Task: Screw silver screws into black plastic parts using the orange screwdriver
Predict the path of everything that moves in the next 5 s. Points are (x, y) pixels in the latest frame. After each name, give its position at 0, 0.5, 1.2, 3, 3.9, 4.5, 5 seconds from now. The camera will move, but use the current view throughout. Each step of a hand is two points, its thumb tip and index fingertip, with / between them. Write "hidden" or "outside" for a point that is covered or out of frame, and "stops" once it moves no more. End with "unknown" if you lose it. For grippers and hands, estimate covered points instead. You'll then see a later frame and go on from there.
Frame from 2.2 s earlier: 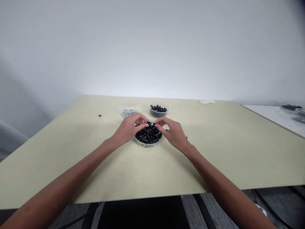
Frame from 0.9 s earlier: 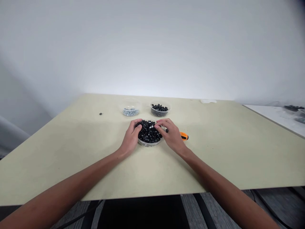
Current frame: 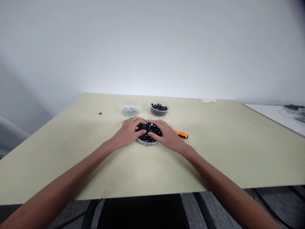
left hand: (146, 130)/(148, 126) (143, 122)/(145, 120) (135, 125)/(137, 119) (132, 115)/(133, 111) (132, 107)/(134, 107) (133, 107)/(132, 106) (140, 101)/(136, 101)
right hand: (149, 133)/(147, 123) (152, 128)/(147, 122) (161, 121)/(155, 117) (150, 109)/(153, 105) (156, 105)/(153, 103) (157, 105)/(153, 104) (155, 103)/(153, 101)

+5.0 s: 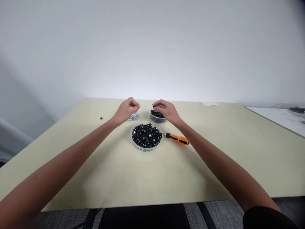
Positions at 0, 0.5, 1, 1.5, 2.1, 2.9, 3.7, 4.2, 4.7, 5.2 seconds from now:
small silver screw: (139, 106) (147, 122) (146, 120) (147, 121) (148, 121) (147, 121) (147, 123) (145, 122) (142, 120) (135, 119)
small black plastic part: (153, 106) (152, 115) (149, 119) (148, 120) (149, 119) (148, 119) (148, 121) (144, 121) (139, 120) (133, 119)
left hand: (140, 106)/(137, 106) (149, 122)/(146, 121) (147, 121)/(146, 120) (148, 122)/(146, 122) (148, 121)/(146, 121) (149, 122)/(147, 119) (148, 123)/(148, 122) (147, 124)/(143, 124) (143, 122)/(144, 121) (137, 122)/(135, 120)
right hand: (156, 108)/(153, 106) (153, 117)/(151, 112) (149, 122)/(150, 118) (149, 122)/(149, 120) (150, 121)/(149, 119) (149, 122)/(150, 119) (149, 123)/(151, 122) (148, 122)/(146, 121) (155, 124)/(153, 120) (184, 141)/(182, 137)

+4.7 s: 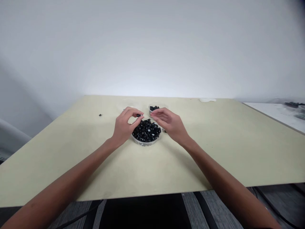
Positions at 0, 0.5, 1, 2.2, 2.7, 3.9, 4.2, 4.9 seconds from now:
orange and black screwdriver: (165, 130) (174, 131) (167, 109) (164, 116) (164, 118) stops
small silver screw: (142, 115) (135, 114) (136, 114) (136, 115) (135, 117) stops
small black plastic part: (139, 115) (133, 115) (135, 115) (134, 115) stops
left hand: (142, 117)/(143, 115) (136, 117)/(134, 115) (138, 116)/(136, 115) (136, 116)/(135, 115) (137, 119)/(135, 119) stops
right hand: (155, 119)/(153, 114) (183, 136)/(180, 132) (182, 108)/(181, 106) (178, 116)/(177, 115) (179, 117)/(177, 113) (177, 116)/(174, 112) (176, 118)/(174, 111) (175, 118)/(173, 112)

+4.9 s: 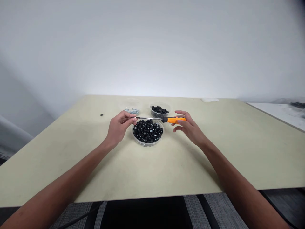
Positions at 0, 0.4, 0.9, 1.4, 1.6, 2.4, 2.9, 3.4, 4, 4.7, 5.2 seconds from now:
right hand: (178, 119)/(175, 113) (179, 118)/(175, 113) (179, 117)/(176, 113) (181, 114)/(177, 114) (179, 117)/(176, 112) (179, 115)/(177, 113) (182, 114)/(177, 113) (179, 117)/(177, 111) (181, 114)/(178, 113) (181, 115)/(178, 112) (178, 118)/(177, 112)

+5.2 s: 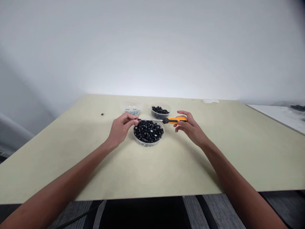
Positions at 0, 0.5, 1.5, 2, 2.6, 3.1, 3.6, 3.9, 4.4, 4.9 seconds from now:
right hand: (179, 119)/(177, 113) (181, 116)/(177, 114) (180, 117)/(178, 112) (181, 116)/(178, 111) (180, 116)/(177, 113) (181, 116)/(177, 114) (179, 118)/(176, 113) (180, 116)/(176, 114) (179, 118)/(178, 112) (178, 111)/(176, 108)

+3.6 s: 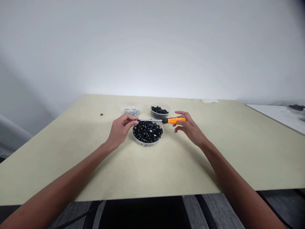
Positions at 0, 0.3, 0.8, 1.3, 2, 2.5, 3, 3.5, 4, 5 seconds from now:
orange and black screwdriver: (164, 121) (165, 120) (165, 120) (162, 114) (161, 117) (161, 118) (162, 118) (163, 118) (163, 119) (183, 121)
left hand: (138, 121)/(137, 122) (138, 121)/(137, 121) (138, 121)/(137, 121) (135, 117)/(133, 118) (134, 118)/(134, 118) (134, 117)/(133, 117) (135, 119)/(135, 118) (136, 119)/(134, 119) (136, 119)/(135, 121) (145, 129)/(149, 124)
right hand: (179, 118)/(176, 113) (180, 116)/(176, 114) (179, 118)/(177, 112) (177, 111)/(175, 108) (176, 116)/(175, 111) (177, 115)/(174, 112) (176, 118)/(175, 111) (177, 115)/(174, 114) (175, 116)/(175, 121) (198, 118)/(196, 127)

